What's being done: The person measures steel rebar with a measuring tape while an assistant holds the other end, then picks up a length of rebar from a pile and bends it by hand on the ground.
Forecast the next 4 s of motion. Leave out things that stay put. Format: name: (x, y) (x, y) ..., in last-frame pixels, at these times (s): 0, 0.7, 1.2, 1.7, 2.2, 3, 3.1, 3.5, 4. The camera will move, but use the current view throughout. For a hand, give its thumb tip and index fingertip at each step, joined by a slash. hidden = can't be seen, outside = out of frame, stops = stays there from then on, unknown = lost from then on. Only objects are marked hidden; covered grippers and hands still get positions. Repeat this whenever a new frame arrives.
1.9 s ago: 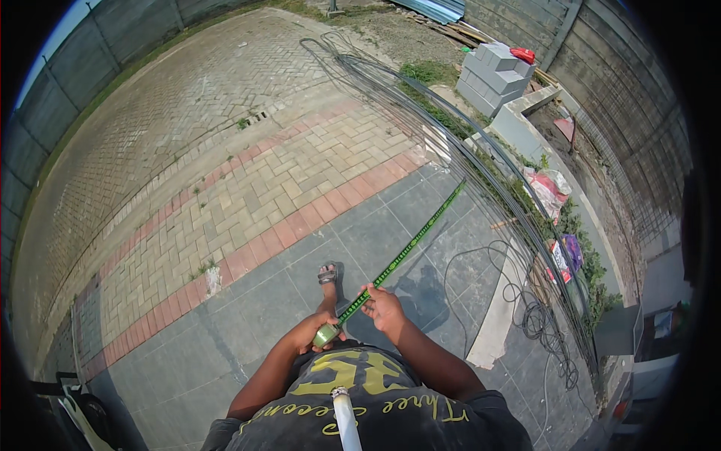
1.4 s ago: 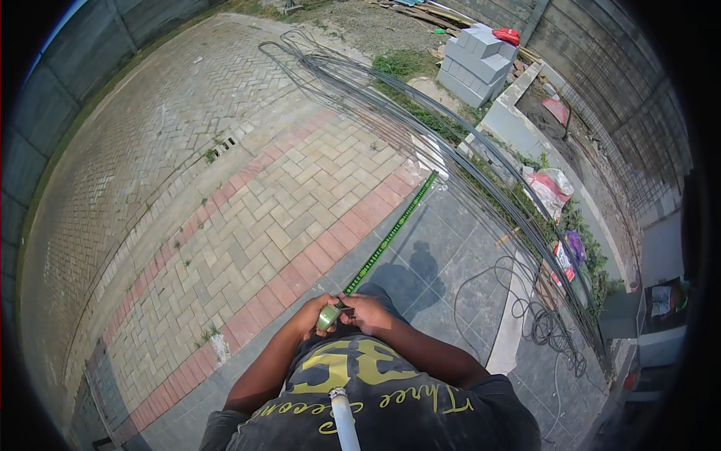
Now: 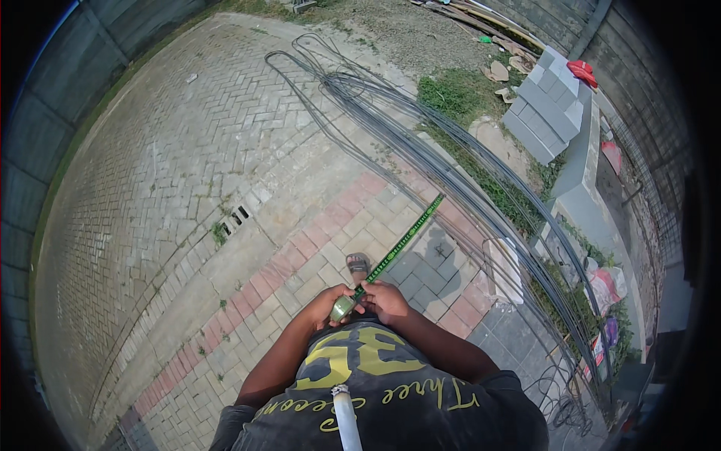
green tape measure: (342, 308) (280, 162) (273, 105) (275, 72) (276, 78) (281, 62) (282, 60) (285, 53) (294, 26)
bent length of steel rebar: hidden (359, 89) (359, 89) (359, 89) (359, 89) (357, 81) (354, 62) (341, 17) (266, 19)
left hand: (351, 292)/(358, 301) (283, 147)/(291, 158) (277, 92)/(284, 101) (282, 65)/(284, 72) (280, 76)/(283, 80) (275, 85)/(278, 89) (276, 84)/(280, 88) (287, 50)/(294, 54) (297, 20)/(307, 27)
right hand: (366, 281)/(363, 284) (301, 146)/(300, 150) (289, 96)/(287, 100) (287, 70)/(285, 74) (322, 90)/(323, 93) (329, 87)/(334, 88) (325, 69)/(329, 70) (320, 19)/(323, 19) (268, 12)/(262, 19)

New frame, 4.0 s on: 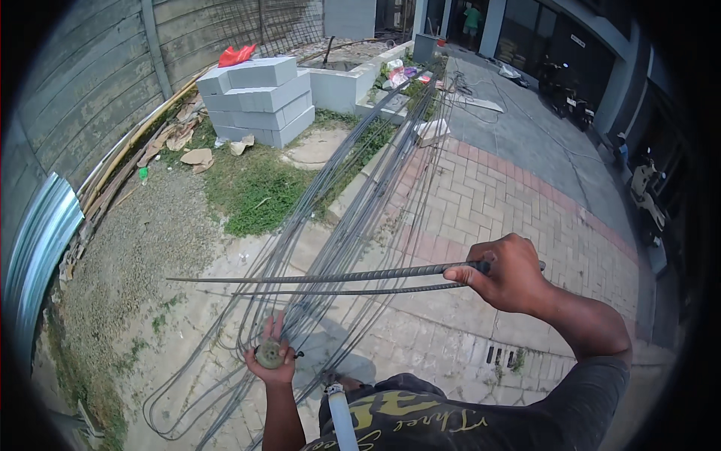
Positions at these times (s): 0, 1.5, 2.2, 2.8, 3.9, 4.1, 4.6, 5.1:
green tape measure: (269, 354) (544, 369) (520, 291) (541, 198) (539, 127) (536, 122) (538, 105) (548, 82)
bent length of steel rebar: (473, 268) (563, 367) (589, 304) (609, 195) (576, 126) (570, 121) (567, 104) (565, 98)
left hand: (249, 347)/(272, 317) (555, 360)/(562, 360) (527, 287)/(524, 293) (542, 193)/(542, 199) (540, 124)/(540, 128) (536, 118)/(537, 123) (539, 103)/(540, 107) (548, 80)/(549, 82)
right hand: (451, 279)/(478, 280) (579, 340)/(561, 343) (575, 351)/(570, 357) (597, 225)/(595, 231) (576, 142)/(577, 145) (572, 136)/(572, 138) (569, 116)/(569, 118) (565, 107)/(566, 108)

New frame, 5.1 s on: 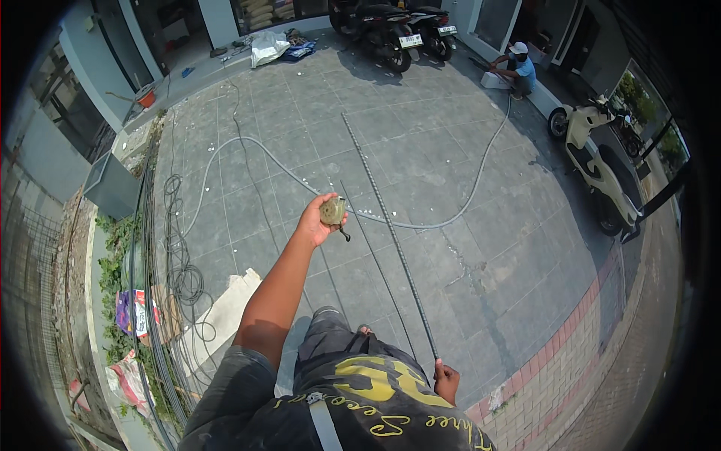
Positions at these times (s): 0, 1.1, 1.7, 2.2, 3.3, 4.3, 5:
green tape measure: (332, 211) (366, 15) outside outside (425, 48) (323, 45) (274, 57)
bent length of steel rebar: (434, 352) (417, 132) (399, 100) (408, 87) (409, 104) (427, 89) (405, 97)
left hand: (329, 196)/(336, 198) outside outside outside (436, 34)/(428, 28) (346, 22)/(339, 31) (294, 34)/(290, 44)
right hand: (438, 361)/(438, 379) (426, 210)/(425, 224) (388, 159)/(385, 166) (393, 145)/(395, 145) (485, 94)/(478, 112) (556, 175)/(543, 184) (583, 277)/(571, 287)

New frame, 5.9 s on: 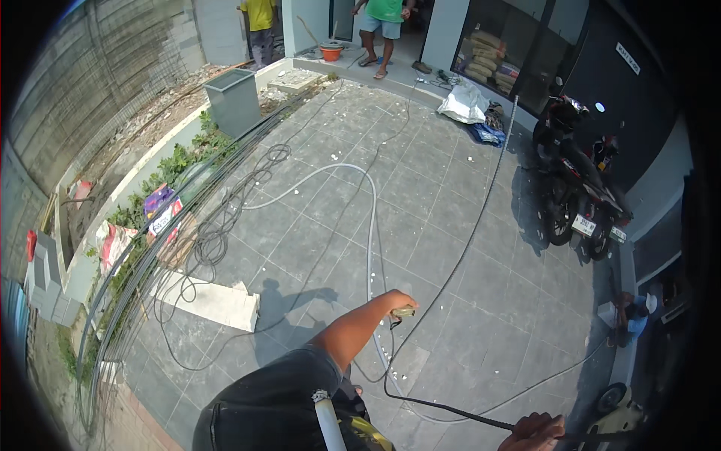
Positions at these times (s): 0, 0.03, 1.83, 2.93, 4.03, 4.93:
green tape measure: (402, 311) (396, 317) (361, 302) hidden hidden hidden
bent length of steel rebar: (386, 389) (380, 386) hidden (505, 283) (531, 424) (507, 375)
left hand: (418, 306)/(412, 308) (412, 310)/(406, 313) (405, 293)/(403, 284) (544, 369)/(523, 365) (513, 431)/(496, 424) (466, 439)/(455, 440)

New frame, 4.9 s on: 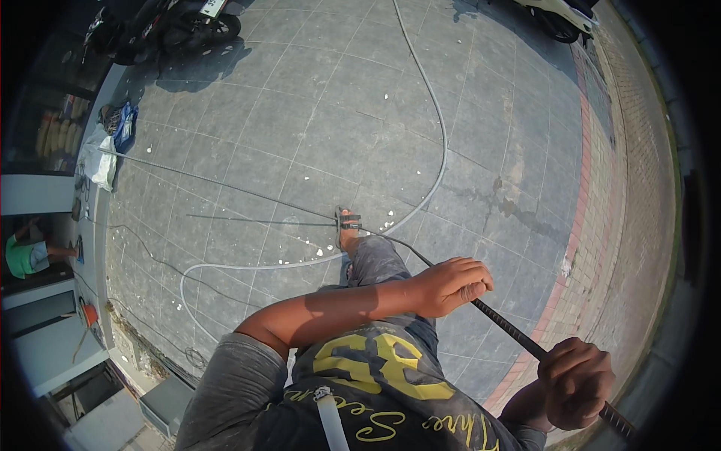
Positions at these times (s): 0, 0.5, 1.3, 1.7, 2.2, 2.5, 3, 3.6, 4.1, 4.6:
bent length of steel rebar: (389, 237) (370, 195) (318, 185) (346, 127) (379, 136) (429, 189) (462, 234) (481, 255) (520, 275) (509, 282)
left hand: (479, 289)/(477, 288) (294, 176)/(297, 167) (369, 259)/(412, 279) (324, 259)/(334, 255) (344, 295)/(359, 264) (475, 324)/(463, 309) (537, 329)/(536, 325) (536, 328)/(535, 325) (493, 351)/(488, 341) (511, 312)/(499, 318)
right hand: (595, 407)/(574, 399) (573, 430)/(568, 401) unknown

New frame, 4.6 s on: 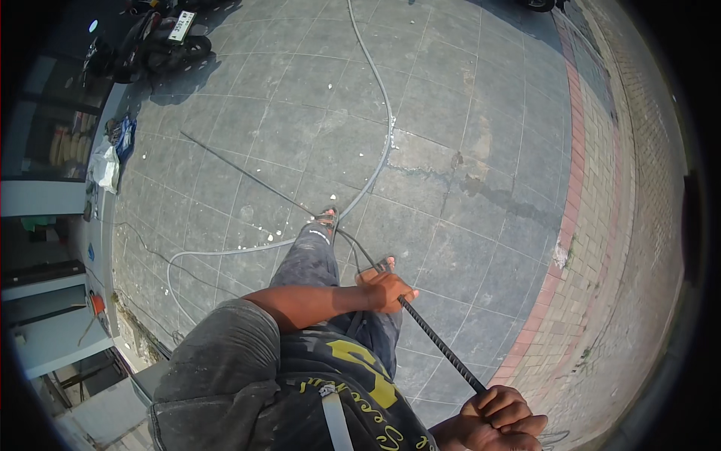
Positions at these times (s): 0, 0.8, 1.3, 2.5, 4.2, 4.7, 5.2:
bent length of steel rebar: (355, 242) (361, 213) (390, 228) (417, 250) (502, 290) (532, 386) outside
left hand: (414, 296)/(400, 302) (418, 323)/(406, 308) (433, 356)/(424, 346) (441, 321)/(439, 318) (539, 354)/(540, 347) (647, 364)/(644, 350) unknown
right hand: (549, 414)/(510, 429) outside outside (556, 401)/(548, 401) unknown

